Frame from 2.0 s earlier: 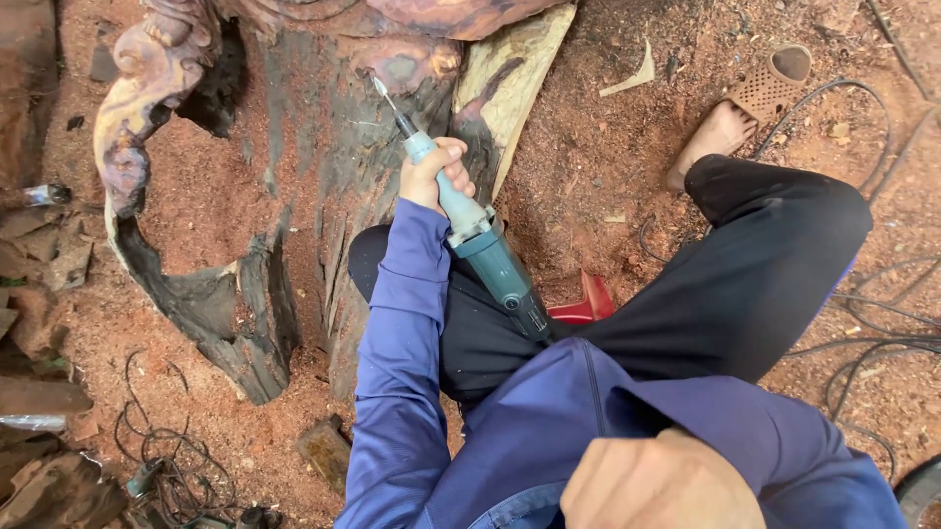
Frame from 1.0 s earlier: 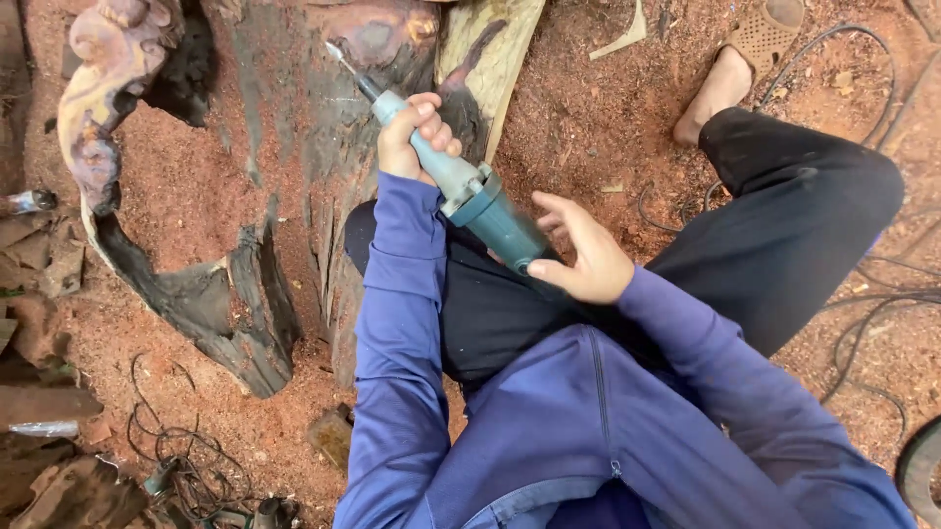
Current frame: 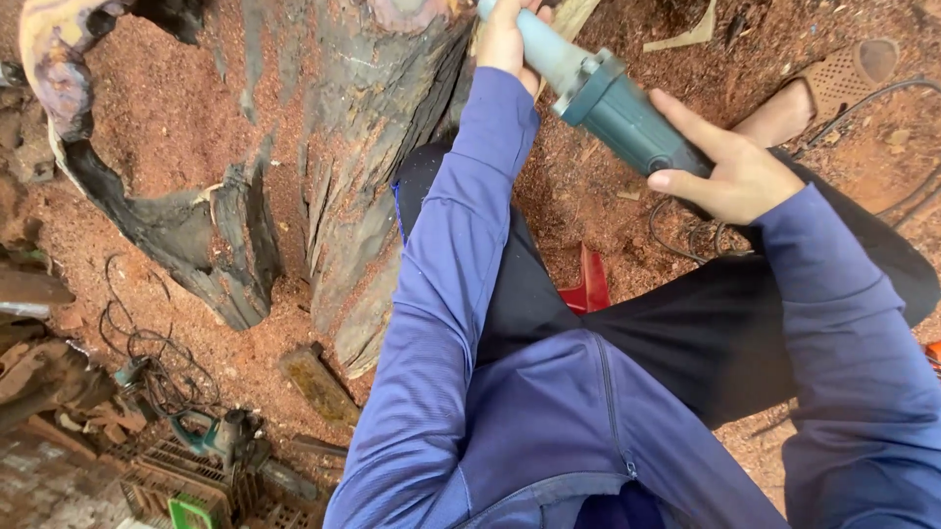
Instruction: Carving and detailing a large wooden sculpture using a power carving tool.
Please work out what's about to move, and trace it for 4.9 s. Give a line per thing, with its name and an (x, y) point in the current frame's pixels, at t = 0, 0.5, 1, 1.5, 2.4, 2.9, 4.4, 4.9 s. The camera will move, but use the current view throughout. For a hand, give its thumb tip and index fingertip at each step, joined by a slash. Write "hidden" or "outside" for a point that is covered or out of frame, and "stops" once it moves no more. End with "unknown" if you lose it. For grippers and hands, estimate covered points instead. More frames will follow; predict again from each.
teal and grey die grinder: (595, 93) (605, 96) (562, 161) (451, 111) (441, 92) (453, 101) (448, 100) (466, 100)
left hand: outside (526, 5)/(522, 23) (539, 21)/outside outside outside outside outside outside
right hand: (657, 181)/(660, 91) (667, 182)/(667, 93) (587, 283)/(586, 206) (459, 228)/(464, 191) (447, 211)/(459, 182) (450, 220)/(460, 192) (455, 215)/(452, 214) (470, 219)/(484, 190)

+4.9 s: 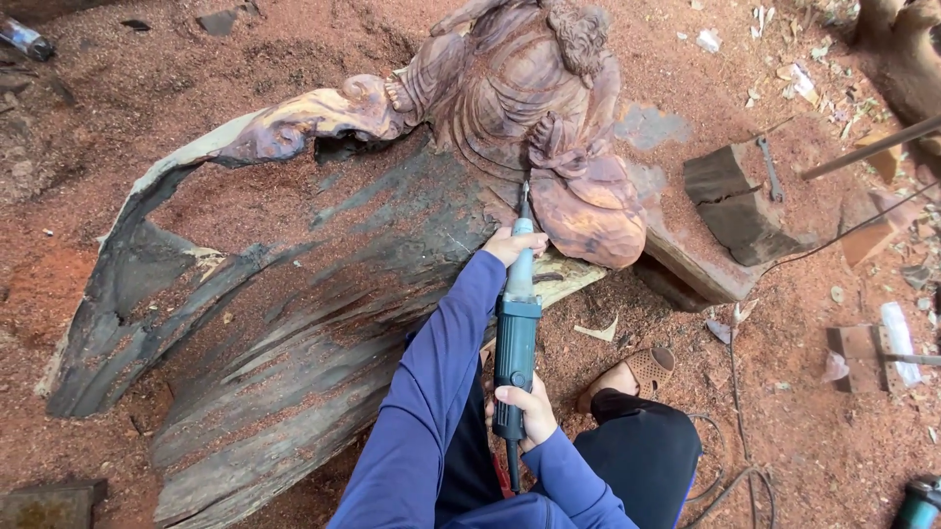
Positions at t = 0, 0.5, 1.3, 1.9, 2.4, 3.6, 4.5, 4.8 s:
right hand: (498, 393)/(507, 376) (500, 386)/(493, 379) (499, 383)/(487, 379) (499, 379)/(493, 375) (500, 372)/(488, 383) (514, 392)/(510, 383) (518, 393)/(520, 373) (517, 394)/(520, 372)

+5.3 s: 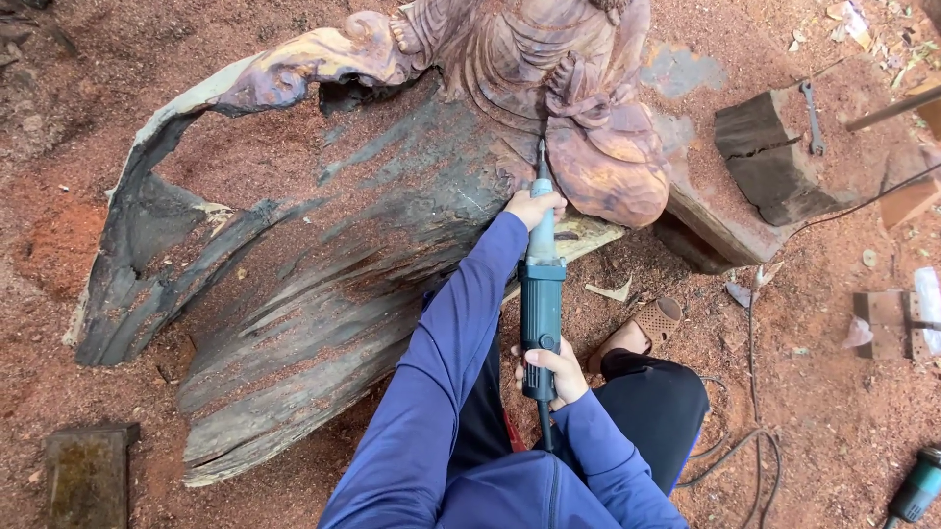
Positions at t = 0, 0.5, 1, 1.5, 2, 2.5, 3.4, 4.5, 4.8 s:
left hand: (569, 203)/(565, 208) (569, 205)/(563, 209) (570, 206)/(561, 209) (566, 207)/(559, 215) (567, 207)/(561, 213) (567, 212)/(557, 216) (568, 201)/(561, 207) (564, 213)/(548, 214) (565, 211)/(542, 215)

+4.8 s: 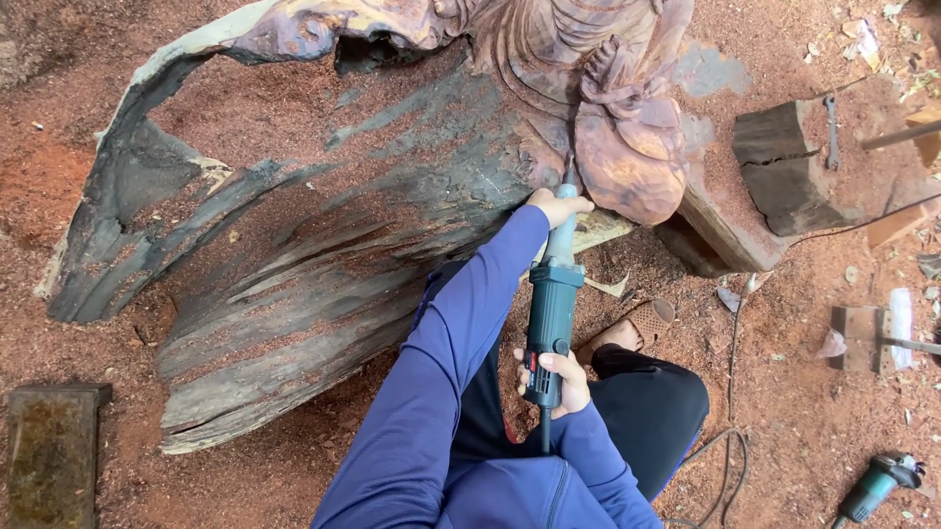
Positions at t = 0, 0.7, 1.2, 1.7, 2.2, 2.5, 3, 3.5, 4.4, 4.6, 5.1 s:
left hand: (583, 204)/(556, 206) (600, 199)/(582, 208) (589, 202)/(568, 206) (592, 196)/(580, 210) (590, 197)/(567, 200) (591, 205)/(569, 207) (592, 202)/(569, 206) (586, 204)/(576, 217) (599, 212)/(564, 205) (596, 202)/(561, 198) (593, 206)/(567, 205)
right hand: (537, 359)/(529, 341) (548, 356)/(541, 337) (548, 358)/(542, 338) (546, 353)/(544, 334) (546, 356)/(542, 336) (547, 359)/(542, 340) (545, 354)/(537, 337) (541, 351)/(535, 335) (557, 368)/(562, 345) (549, 355)/(560, 339) (543, 355)/(553, 342)

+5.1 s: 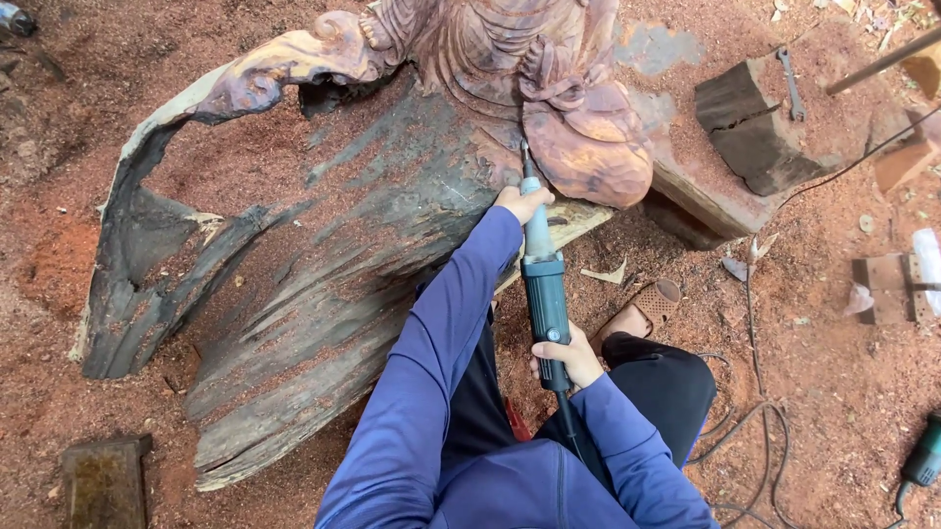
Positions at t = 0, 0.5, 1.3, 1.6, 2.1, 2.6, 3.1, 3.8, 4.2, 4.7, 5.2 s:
right hand: (530, 350)/(540, 335) (531, 351)/(540, 336) (527, 344)/(532, 329) (532, 348)/(533, 334) (539, 356)/(541, 342) (540, 356)/(545, 342) (539, 354)/(546, 339) (544, 358)/(549, 343) (545, 359)/(550, 343) (537, 351)/(545, 335) (516, 333)/(536, 309)

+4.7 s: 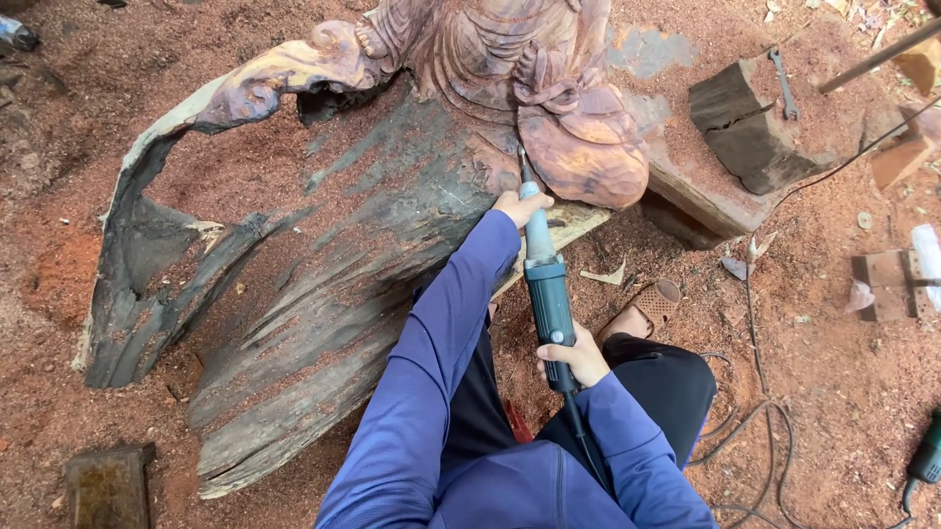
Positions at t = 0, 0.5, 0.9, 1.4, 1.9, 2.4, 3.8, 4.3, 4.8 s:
teal and grey die grinder: (544, 273) (533, 263) (535, 252) (539, 260) (579, 284) (606, 243) (623, 250) (646, 278) (606, 281)
left hand: (560, 200)/(535, 203) (549, 193)/(543, 200) (557, 181)/(546, 185) (563, 194)/(554, 201) (616, 214)/(591, 216) (599, 166)/(570, 176) (609, 179)/(581, 186) (659, 196)/(652, 204) (623, 196)/(624, 184)
right hand: (538, 352)/(545, 336) (517, 335)/(536, 311) (521, 323)/(541, 295) (526, 331)/(540, 305) (558, 353)/(576, 322) (617, 317)/(639, 257) (643, 322)/(657, 267) (641, 360)/(661, 301) (633, 368)/(596, 342)

